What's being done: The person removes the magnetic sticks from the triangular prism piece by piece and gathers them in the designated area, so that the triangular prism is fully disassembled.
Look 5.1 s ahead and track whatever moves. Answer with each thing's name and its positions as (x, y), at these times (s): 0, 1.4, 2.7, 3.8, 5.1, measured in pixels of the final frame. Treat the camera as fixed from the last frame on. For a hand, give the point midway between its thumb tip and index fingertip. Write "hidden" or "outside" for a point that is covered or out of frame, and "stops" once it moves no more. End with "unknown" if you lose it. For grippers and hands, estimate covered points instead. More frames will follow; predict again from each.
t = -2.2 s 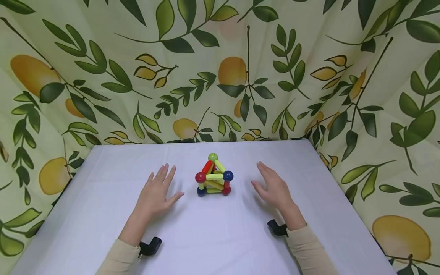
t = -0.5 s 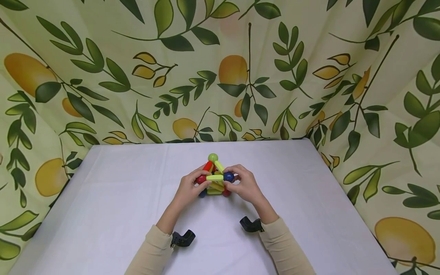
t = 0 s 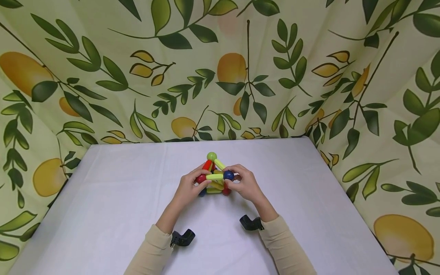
blue magnetic ball: (228, 176) (245, 168) stops
right hand: (225, 178) (244, 167) (247, 166) (245, 165) (220, 177)

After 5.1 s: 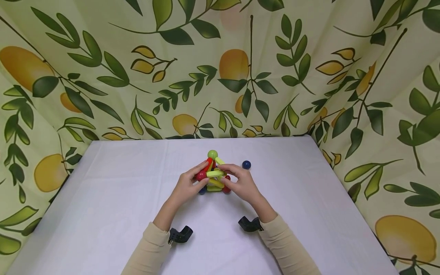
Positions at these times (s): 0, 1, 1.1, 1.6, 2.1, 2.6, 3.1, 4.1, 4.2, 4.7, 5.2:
short light green magnetic stick: (214, 173) (214, 174) (214, 174) (223, 168) (253, 159) (260, 165) (258, 170) stops
right hand: (221, 175) (219, 175) (219, 176) (229, 169) (258, 159) (266, 165) (265, 170) (267, 165) (265, 164) (242, 166) (227, 170)

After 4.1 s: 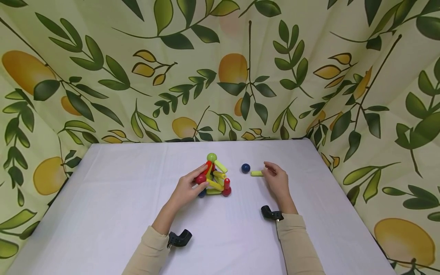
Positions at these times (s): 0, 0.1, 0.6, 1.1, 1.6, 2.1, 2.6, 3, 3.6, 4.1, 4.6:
short light green magnetic stick: (221, 166) (221, 166) (221, 166) (220, 166) (220, 165) (220, 164) (221, 164) (224, 164) (245, 169) (257, 173) (257, 177)
right hand: (266, 167) (265, 166) (241, 169) (226, 172) (223, 169) (224, 168) (225, 166) (229, 167) (251, 171) (263, 174) (263, 177)

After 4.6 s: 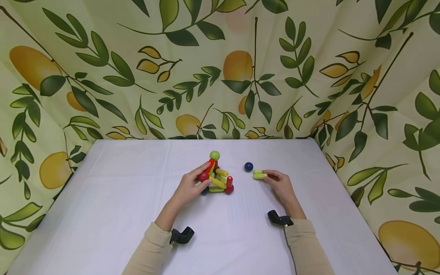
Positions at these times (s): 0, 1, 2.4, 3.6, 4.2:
right hand: (266, 176) (270, 177) (261, 170) (230, 181) (231, 182)

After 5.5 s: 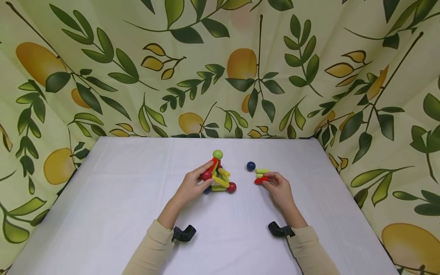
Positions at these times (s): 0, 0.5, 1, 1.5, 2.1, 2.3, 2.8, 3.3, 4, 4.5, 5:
long yellow magnetic stick: (224, 172) (224, 172) (224, 172) (224, 172) (224, 172) (224, 172) (224, 172) (224, 172) (227, 171) (233, 166) (263, 162)
right hand: (267, 180) (271, 181) (272, 181) (273, 180) (274, 175) (269, 175) (244, 177) (228, 175) (230, 174) (241, 169) (273, 162)

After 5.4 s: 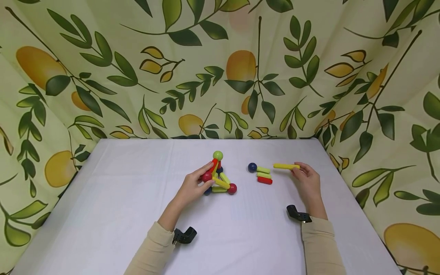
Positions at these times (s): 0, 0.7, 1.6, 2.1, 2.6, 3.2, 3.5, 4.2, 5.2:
magnetic stick-and-ball prism: (218, 177) (218, 178) (218, 177) (217, 177) (215, 177) (213, 187) (212, 192) stops
light green magnetic ball: (218, 156) (218, 156) (218, 156) (217, 155) (218, 155) (228, 171) (228, 178) (229, 179) (235, 173)
right hand: (297, 166) (303, 170) (304, 172) (309, 169) (291, 161) (234, 174) (226, 179) (225, 182) (232, 175)

